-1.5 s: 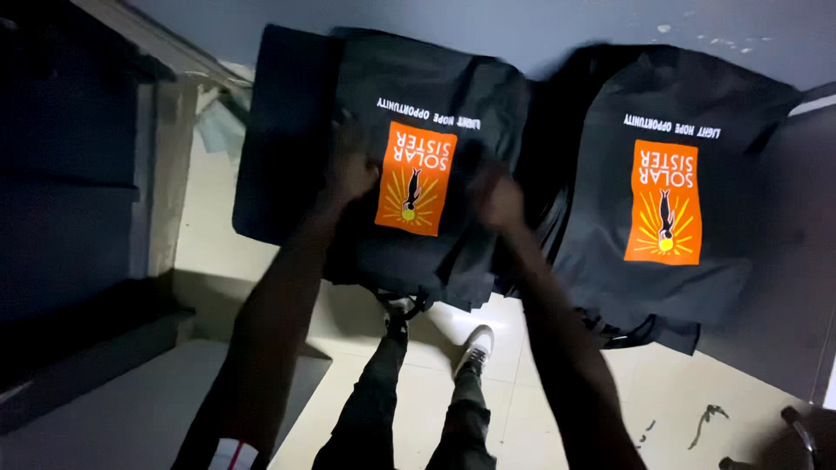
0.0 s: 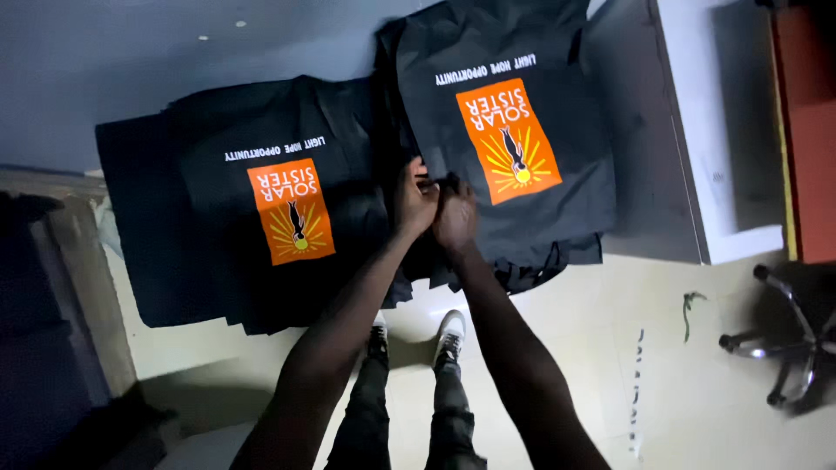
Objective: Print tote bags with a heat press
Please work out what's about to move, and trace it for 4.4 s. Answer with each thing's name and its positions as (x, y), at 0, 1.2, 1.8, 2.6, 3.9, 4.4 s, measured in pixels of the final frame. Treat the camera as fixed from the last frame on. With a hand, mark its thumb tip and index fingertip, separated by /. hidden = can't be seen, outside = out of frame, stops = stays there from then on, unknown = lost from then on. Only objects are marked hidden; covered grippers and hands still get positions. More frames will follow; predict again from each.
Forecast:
black Solar Sister tote bag: (507, 138) (500, 227) (564, 278) (817, 330) outside outside
left hand: (434, 185)/(418, 158) (366, 182)/(370, 181) (494, 162)/(477, 160) (720, 268)/(722, 220) outside outside
right hand: (426, 190)/(437, 195) (613, 148)/(652, 125) (740, 241)/(743, 245) outside outside outside

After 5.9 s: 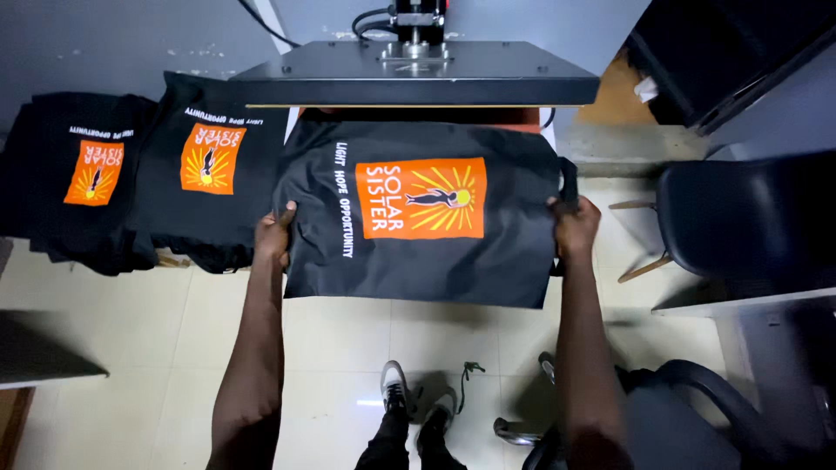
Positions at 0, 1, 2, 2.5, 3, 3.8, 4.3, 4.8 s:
black Solar Sister tote bag: (421, 206) (418, 180) (412, 167) (415, 162) (413, 163) (415, 158) (405, 209) (405, 209)
left hand: (297, 202)/(297, 214) (297, 214)/(297, 204) (309, 220)/(305, 222) (316, 199)/(298, 200) (324, 216)/(323, 185) (375, 237)/(372, 208) (423, 149)/(427, 112) outside
right hand: (552, 196)/(561, 206) (518, 254)/(524, 251) (528, 206)/(541, 193) (534, 216)/(543, 203) (520, 200)/(548, 200) (452, 240)/(451, 215) (418, 138)/(420, 117) outside

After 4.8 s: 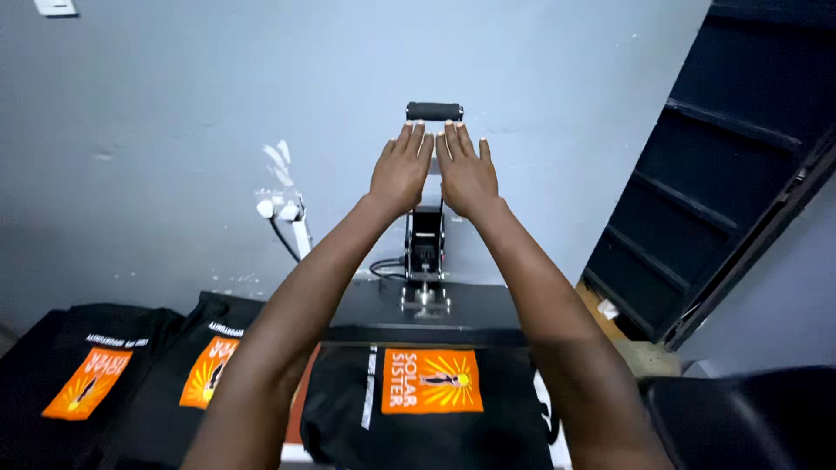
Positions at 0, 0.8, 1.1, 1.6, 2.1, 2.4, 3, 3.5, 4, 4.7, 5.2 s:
black heat press lid with lever handle: (425, 308) (426, 340) (421, 362) (421, 358) (427, 376) (421, 357) (417, 350) stops
left hand: (415, 175)/(432, 138) (427, 206)/(428, 191) (422, 281)/(421, 286) (417, 386)/(412, 388) (424, 414)/(418, 430) (419, 400)/(410, 403) (438, 398)/(428, 371) (430, 399)/(426, 381) (428, 405)/(413, 392) (424, 391)/(419, 377) (420, 399)/(414, 389)
right hand: (449, 175)/(438, 136) (440, 208)/(437, 197) (442, 296)/(435, 285) (436, 392)/(440, 389) (424, 387)/(427, 382) (420, 404)/(425, 402) (408, 402)/(419, 389) (411, 397)/(417, 390) (416, 397)/(418, 391) (411, 390)/(417, 387) (414, 396)/(419, 394)

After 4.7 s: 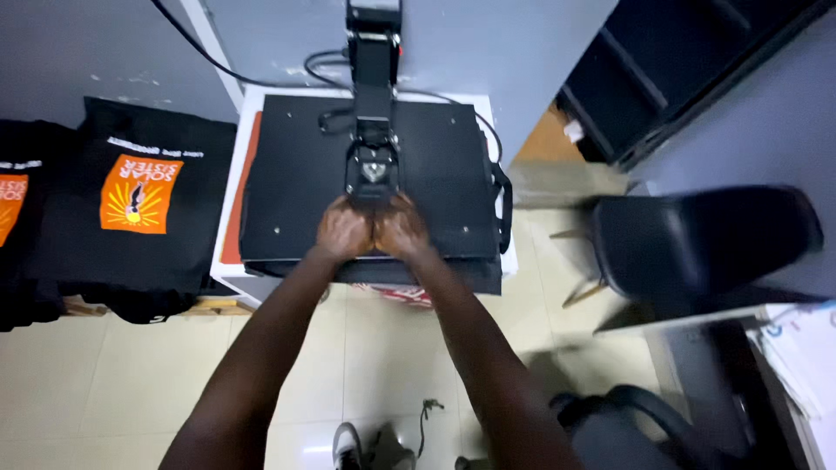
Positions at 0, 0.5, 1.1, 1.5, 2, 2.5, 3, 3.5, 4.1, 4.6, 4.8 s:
black heat press lid with lever handle: (371, 180) (372, 174) (371, 177) (370, 173) (375, 177) (371, 177) (377, 180) (383, 187) (381, 184) (377, 147) (372, 124)
left hand: (382, 219)/(376, 205) (378, 227)/(372, 218) (376, 229)/(370, 218) (372, 224)/(372, 215) (380, 172)/(352, 158) (372, 168)/(340, 154) (375, 144)/(358, 172) (381, 127)/(367, 144) (375, 121)/(359, 118) outside outside
right hand: (367, 220)/(373, 216) (371, 225)/(376, 222) (371, 220)/(376, 221) (365, 218)/(375, 220) (363, 209)/(370, 181) (378, 198)/(389, 155) (382, 139)/(399, 151) (376, 123)/(389, 152) (374, 133)/(389, 149) outside outside

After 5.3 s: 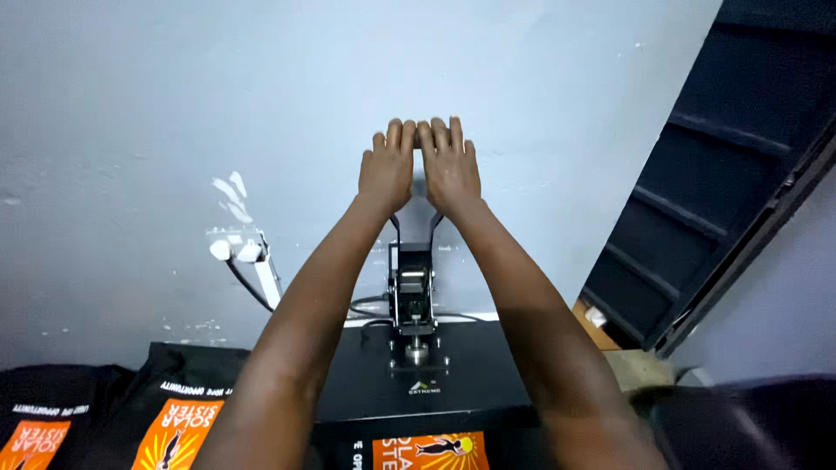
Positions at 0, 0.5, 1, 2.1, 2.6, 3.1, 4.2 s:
black Solar Sister tote bag: (426, 452) (426, 452) (426, 452) (422, 463) outside outside outside
left hand: (398, 176)/(411, 124) (400, 192)/(407, 127) (455, 399)/(448, 404) outside outside outside outside
right hand: (438, 169)/(421, 123) (442, 183)/(424, 130) (451, 398)/(455, 391) outside outside outside outside

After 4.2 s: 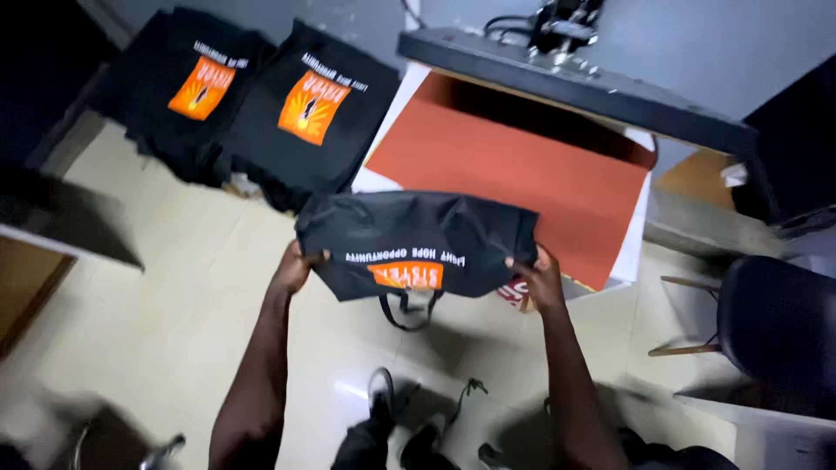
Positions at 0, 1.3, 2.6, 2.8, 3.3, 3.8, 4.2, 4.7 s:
black Solar Sister tote bag: (411, 255) (132, 121) (208, 86) (215, 97) (199, 78) stops
left hand: (335, 257)/(331, 235) (15, 79)/(16, 89) (188, 115)/(196, 91) (193, 124)/(203, 98) (206, 94)/(216, 73) (276, 92)/(283, 68) (295, 84)/(291, 56) (273, 67)/(279, 59)
right hand: (499, 264)/(511, 243) (265, 126)/(268, 132) (242, 112)/(249, 103) (256, 129)/(262, 117) (241, 115)/(256, 100) (284, 109)/(306, 99) (357, 140)/(375, 136) (368, 144)/(371, 147)

